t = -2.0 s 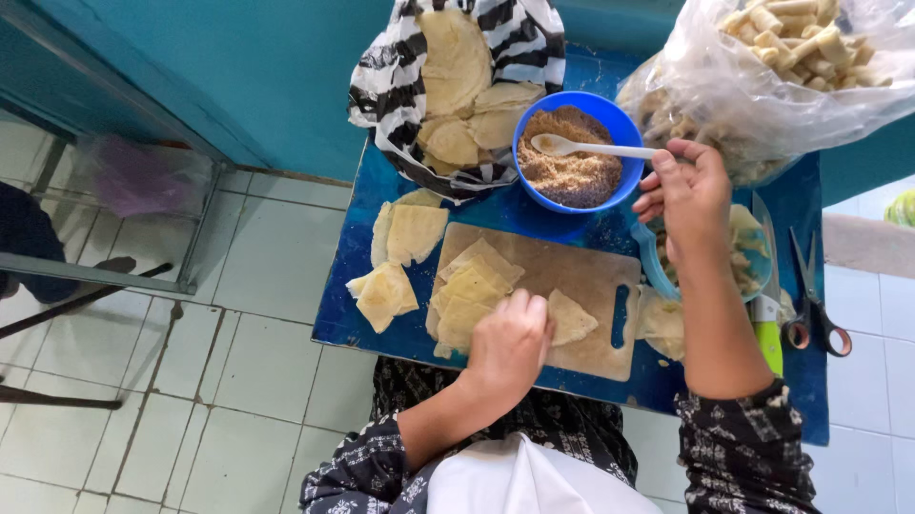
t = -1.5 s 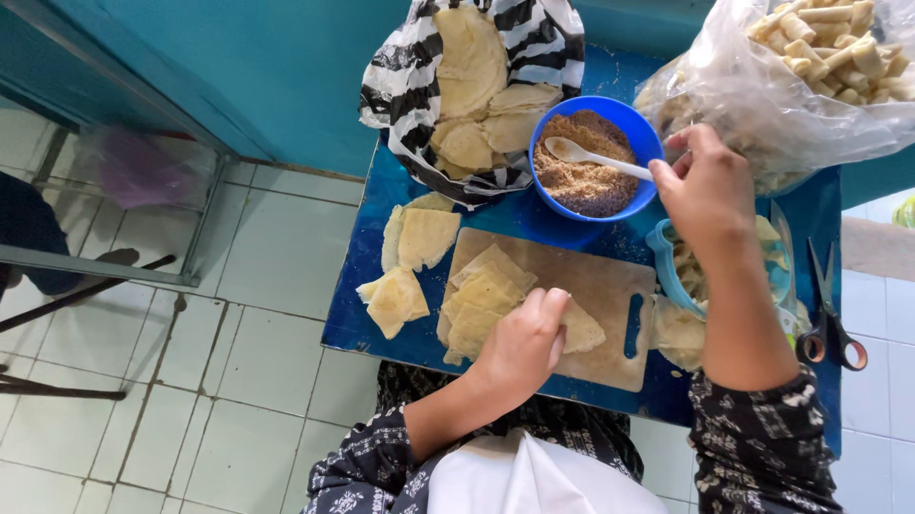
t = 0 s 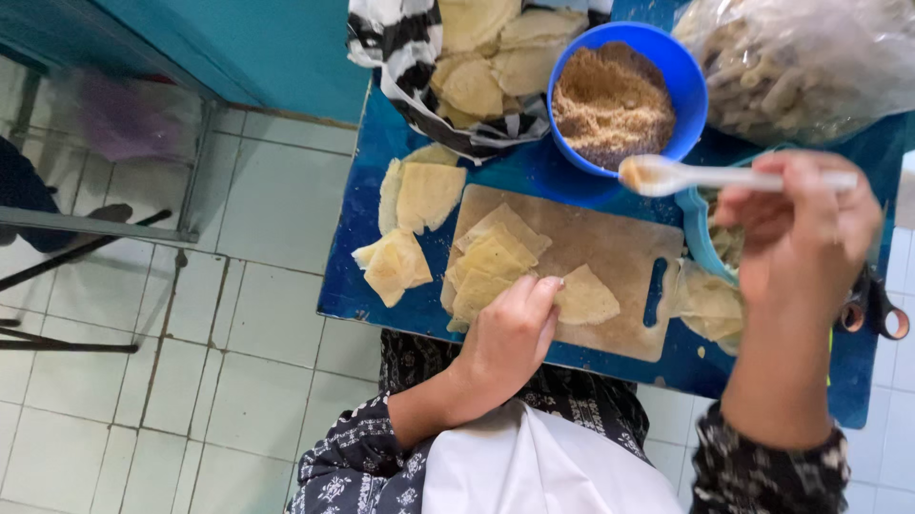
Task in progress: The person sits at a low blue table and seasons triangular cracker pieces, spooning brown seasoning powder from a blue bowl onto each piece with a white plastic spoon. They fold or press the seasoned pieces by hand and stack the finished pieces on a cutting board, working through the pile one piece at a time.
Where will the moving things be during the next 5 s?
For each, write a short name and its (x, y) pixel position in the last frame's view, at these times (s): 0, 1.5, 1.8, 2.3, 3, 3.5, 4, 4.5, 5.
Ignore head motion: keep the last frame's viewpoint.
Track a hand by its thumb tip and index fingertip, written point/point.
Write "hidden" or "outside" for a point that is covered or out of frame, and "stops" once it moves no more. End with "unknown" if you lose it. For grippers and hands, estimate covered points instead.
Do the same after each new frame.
white plastic spoon: (729, 177) (645, 110) stops
left hand: (554, 312)/(557, 283) (572, 317)/(569, 305) (572, 322)/(566, 310) (571, 323)/(577, 297) (570, 316)/(565, 308) (563, 315)/(561, 310) (566, 296)/(567, 282) (564, 332)/(576, 305) (562, 315)/(572, 282)
right hand: (792, 174)/(772, 180) (661, 273)/(678, 263) (614, 320)/(623, 313) (598, 312)/(604, 299) (593, 318)/(598, 310) (586, 323)/(593, 310) (588, 318)/(591, 297) (595, 326)/(600, 309) (609, 328)/(603, 285)

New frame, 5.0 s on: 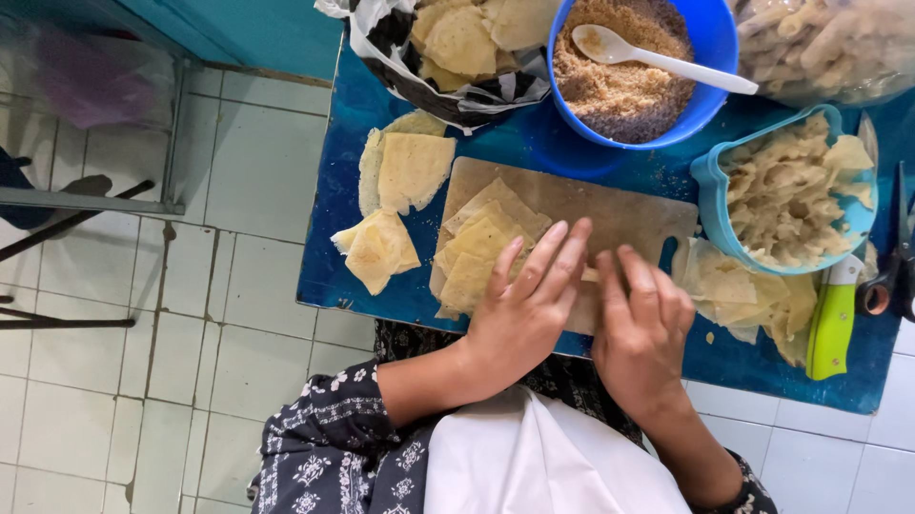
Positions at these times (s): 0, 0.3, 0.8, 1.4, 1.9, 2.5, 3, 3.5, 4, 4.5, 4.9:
white plastic spoon: (662, 61) (662, 61) (662, 61) (662, 61) (662, 61) (662, 61) (662, 55) (666, 41) (730, 55) (652, 302) (596, 331)
thin pale yellow wrapper piece: (589, 274) (577, 265) (538, 273) (493, 283) (536, 289) (572, 276) (613, 267) (594, 270) (594, 270) (578, 276) (579, 276)
left hand: (561, 294)/(573, 258) (538, 279)/(560, 225) (444, 239)/(439, 209) (462, 248)/(454, 240) (492, 285)/(486, 266) (553, 275)/(541, 269) (603, 280)/(619, 259) (577, 251)/(586, 221) (561, 264)/(571, 231) (550, 279)/(553, 242) (546, 277)/(550, 241)
right hand: (611, 306)/(607, 260) (587, 282)/(591, 256) unknown

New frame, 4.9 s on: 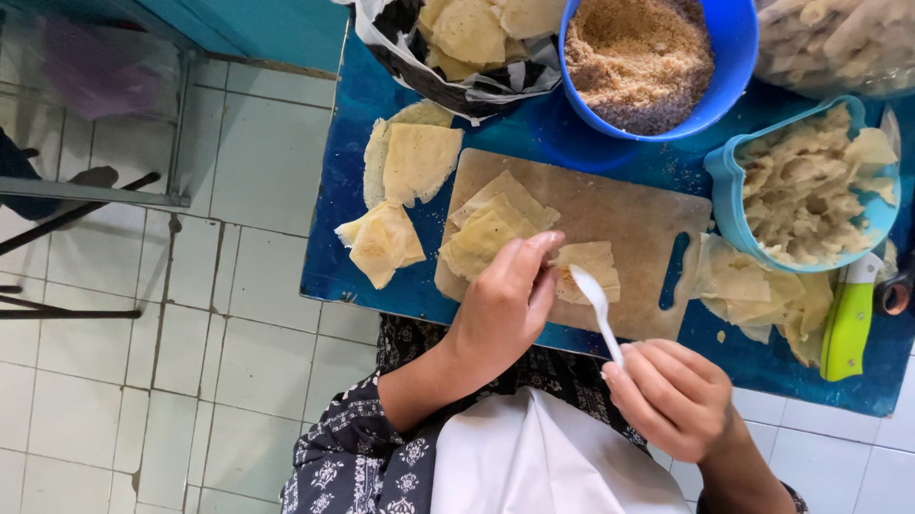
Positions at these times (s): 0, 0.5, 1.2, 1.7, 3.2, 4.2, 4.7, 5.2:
white plastic spoon: (605, 328) (704, 66) (682, 95) stops
thin pale yellow wrapper piece: (588, 271) (594, 273) (597, 275) (595, 266) (583, 276) (583, 295) (597, 236) hidden
left hand: (553, 272)/(559, 235) (570, 277)/(578, 252) (574, 281)/(571, 273) (573, 288)/(582, 277) (569, 285)/(561, 270) (572, 302)/(576, 264) (495, 246)/(492, 198) (460, 222)/(459, 198)
right hand: (623, 365)/(627, 363) (738, 72)/(770, 44) (621, 289)/(628, 274) (599, 294)/(602, 277) (588, 298)/(594, 289) (593, 314)/(595, 279) (608, 251)/(615, 235) (868, 83)/(901, 30)

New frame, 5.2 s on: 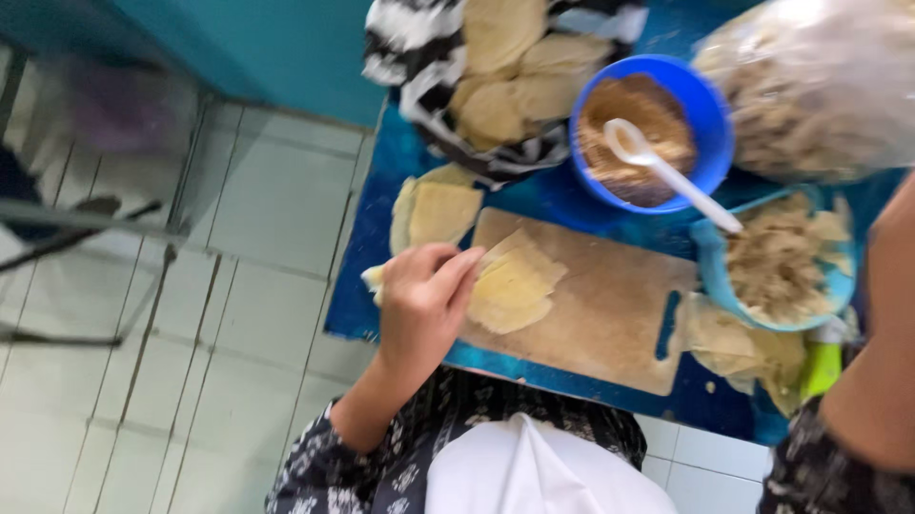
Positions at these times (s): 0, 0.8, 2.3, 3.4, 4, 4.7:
white plastic spoon: (671, 176) (671, 176) (742, 135) (658, 348) (682, 123) (669, 137)
thin pale yellow wrapper piece: (509, 296) (590, 324) (601, 324) (588, 315) (591, 312) (584, 313)
left hand: (473, 273)/(474, 252) (525, 306)/(518, 294) (568, 319)/(574, 292) (557, 318)/(559, 263) (575, 321)/(572, 310) (576, 328)/(570, 318)
right hand: (816, 181)/(837, 145) (638, 381)/(620, 345) (784, 119)/(769, 134) (690, 353)/(676, 350) (722, 120)/(743, 98) (606, 307)/(621, 294)

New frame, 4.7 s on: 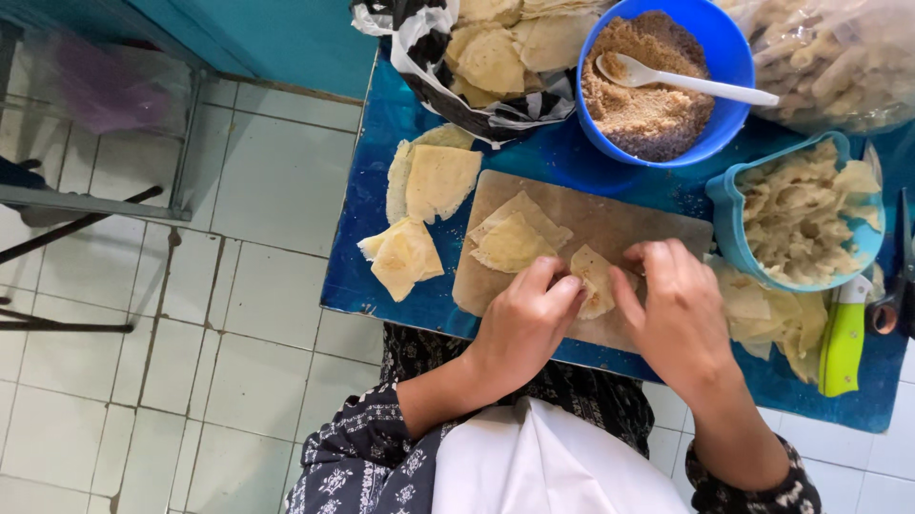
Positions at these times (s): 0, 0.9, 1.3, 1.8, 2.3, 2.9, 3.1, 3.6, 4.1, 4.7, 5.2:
thin pale yellow wrapper piece: (592, 281) (589, 271) (590, 274) (591, 269) (589, 272) (592, 273) (591, 285) (595, 245) hidden hidden hidden
thin pale yellow wrapper piece: (509, 246) (509, 246) (509, 246) (509, 246) (509, 246) (509, 246) (509, 246) (509, 246) (509, 246) (584, 281) (600, 289)
left hand: (583, 296)/(577, 286) (570, 307)/(582, 281) (568, 323)/(579, 293) (575, 294)/(573, 286) (578, 282)/(567, 274) (569, 298)/(584, 273) (571, 305)/(581, 269) (522, 251)/(507, 191) (492, 214)/(488, 203) (500, 219)/(496, 211) (571, 289)/(567, 280)
right hand: (616, 274)/(631, 261) (600, 284)/(599, 277) (606, 297)/(608, 286) (601, 289)/(605, 278) (601, 290)/(601, 276) (597, 293)/(602, 278) (600, 307)/(604, 273) (613, 257)/(622, 236) unknown

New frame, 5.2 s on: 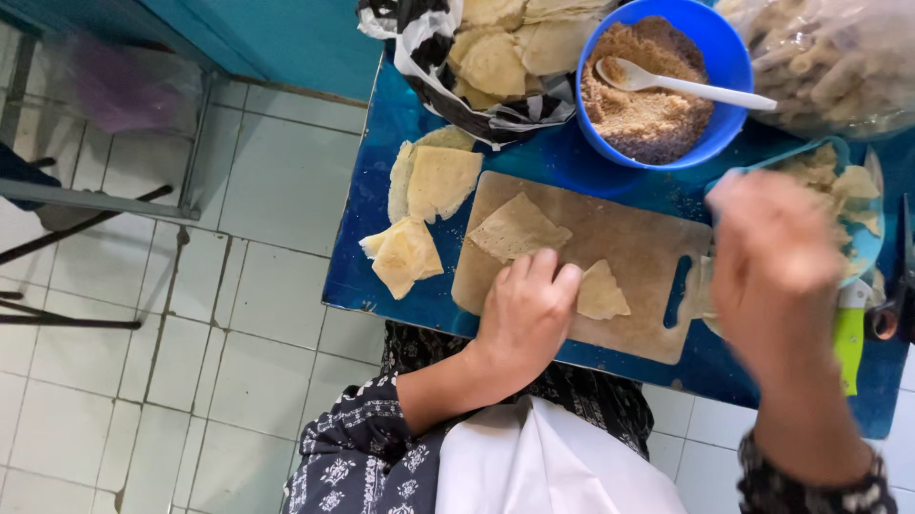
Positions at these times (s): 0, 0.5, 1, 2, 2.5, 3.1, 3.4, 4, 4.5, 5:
white plastic spoon: (685, 87) (701, 79) (744, 69) (620, 333) (749, 120) (683, 99) stops
left hand: (571, 291)/(568, 282) (572, 284)/(567, 277) (575, 283)/(567, 275) (558, 287)/(565, 261) (577, 294)/(583, 267) (579, 307)/(575, 294) (574, 305)/(572, 292) (564, 320)/(579, 301) (572, 290)/(576, 278) (572, 298)/(567, 289)
right hand: (720, 224)/(714, 202) (747, 83)/(755, 69) (808, 58)/(774, 77) (650, 370)/(648, 354) (798, 140)/(800, 136) (609, 323)/(624, 317) (616, 310)/(620, 299) (597, 329)/(596, 308) (596, 298)/(604, 296) (588, 307)/(595, 294)

